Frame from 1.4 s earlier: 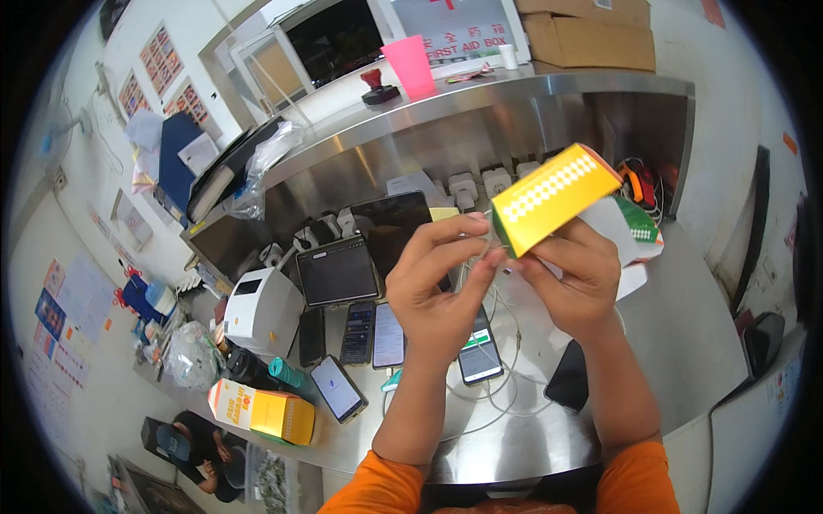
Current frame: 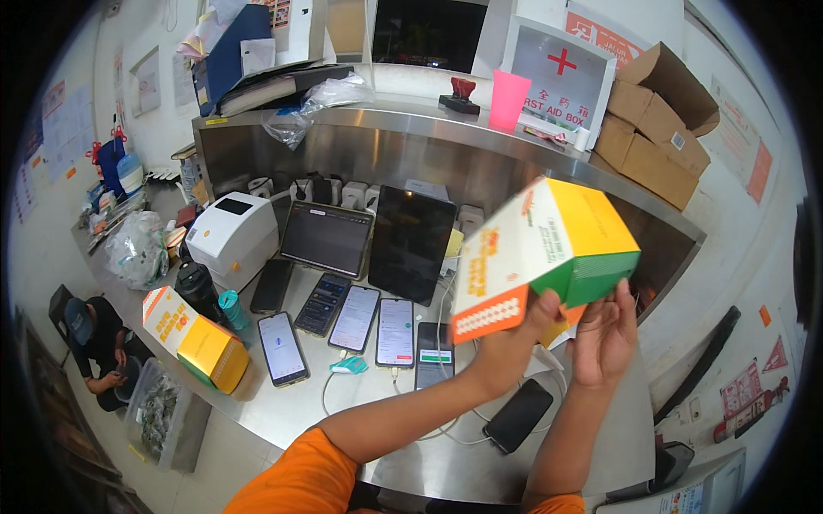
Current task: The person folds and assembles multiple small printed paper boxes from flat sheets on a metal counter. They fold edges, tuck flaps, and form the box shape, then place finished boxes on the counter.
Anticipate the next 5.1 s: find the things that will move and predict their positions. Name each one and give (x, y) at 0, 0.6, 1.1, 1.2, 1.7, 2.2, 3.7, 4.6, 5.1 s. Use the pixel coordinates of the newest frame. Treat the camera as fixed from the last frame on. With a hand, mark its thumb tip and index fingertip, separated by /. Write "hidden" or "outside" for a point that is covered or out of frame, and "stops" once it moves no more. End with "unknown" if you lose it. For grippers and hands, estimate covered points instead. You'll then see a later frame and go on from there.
printed paper food box: (547, 257) (441, 275) (465, 296) (466, 303) (451, 304) (453, 306) (512, 273) (493, 268) (499, 275)
left hand: (549, 302)/(553, 293) (541, 284)/(538, 262) (525, 288)/(521, 264) (518, 292)/(514, 266) (498, 308)/(493, 279) (493, 305)/(487, 273) (523, 294)/(515, 239) (546, 317)/(551, 294) (535, 321)/(542, 299)
right hand: (625, 284)/(613, 264) (559, 293)/(568, 275) (556, 297)/(566, 286) (555, 297)/(565, 288) (534, 308)/(543, 295) (529, 308)/(541, 294) (557, 309)/(560, 293) (568, 307)/(568, 298) (568, 321)/(567, 315)

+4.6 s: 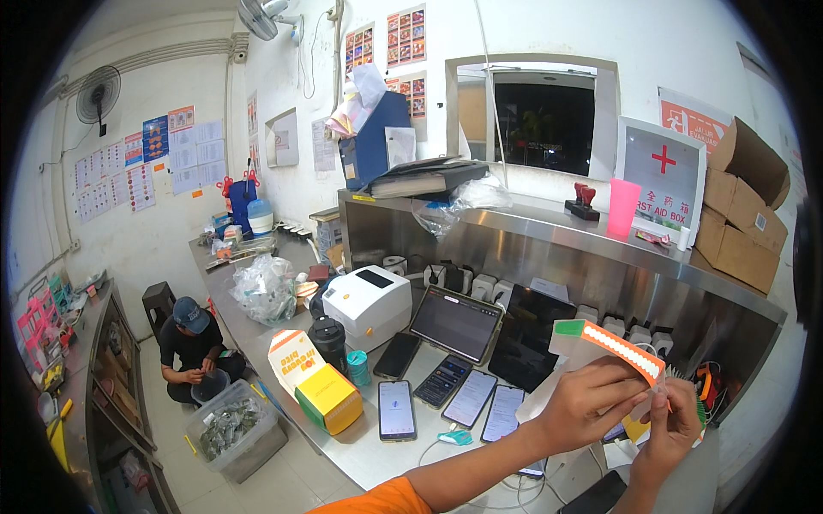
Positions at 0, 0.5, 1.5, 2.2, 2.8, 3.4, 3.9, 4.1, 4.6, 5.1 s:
printed paper food box: (602, 362) (606, 368) (605, 377) (599, 366) (609, 406) (589, 424) (614, 383) (633, 386) (666, 385) (634, 390)
left hand: (636, 403)/(643, 383) (628, 407)/(636, 389) (624, 411)/(635, 387) (626, 388)/(634, 364) (630, 388)/(633, 376) (603, 377)/(608, 368) (591, 336)/(583, 323) (593, 368)/(599, 355) (601, 384)/(599, 366) (569, 360)/(571, 330)
right hand: (655, 396)/(656, 389) (653, 407)/(653, 403) (645, 413)/(650, 408) (632, 408)/(638, 389) (634, 394)/(640, 369) (622, 409)/(619, 398) (654, 388)/(653, 390) (664, 396)/(669, 398) (638, 398)/(652, 386) (612, 413)/(623, 398)

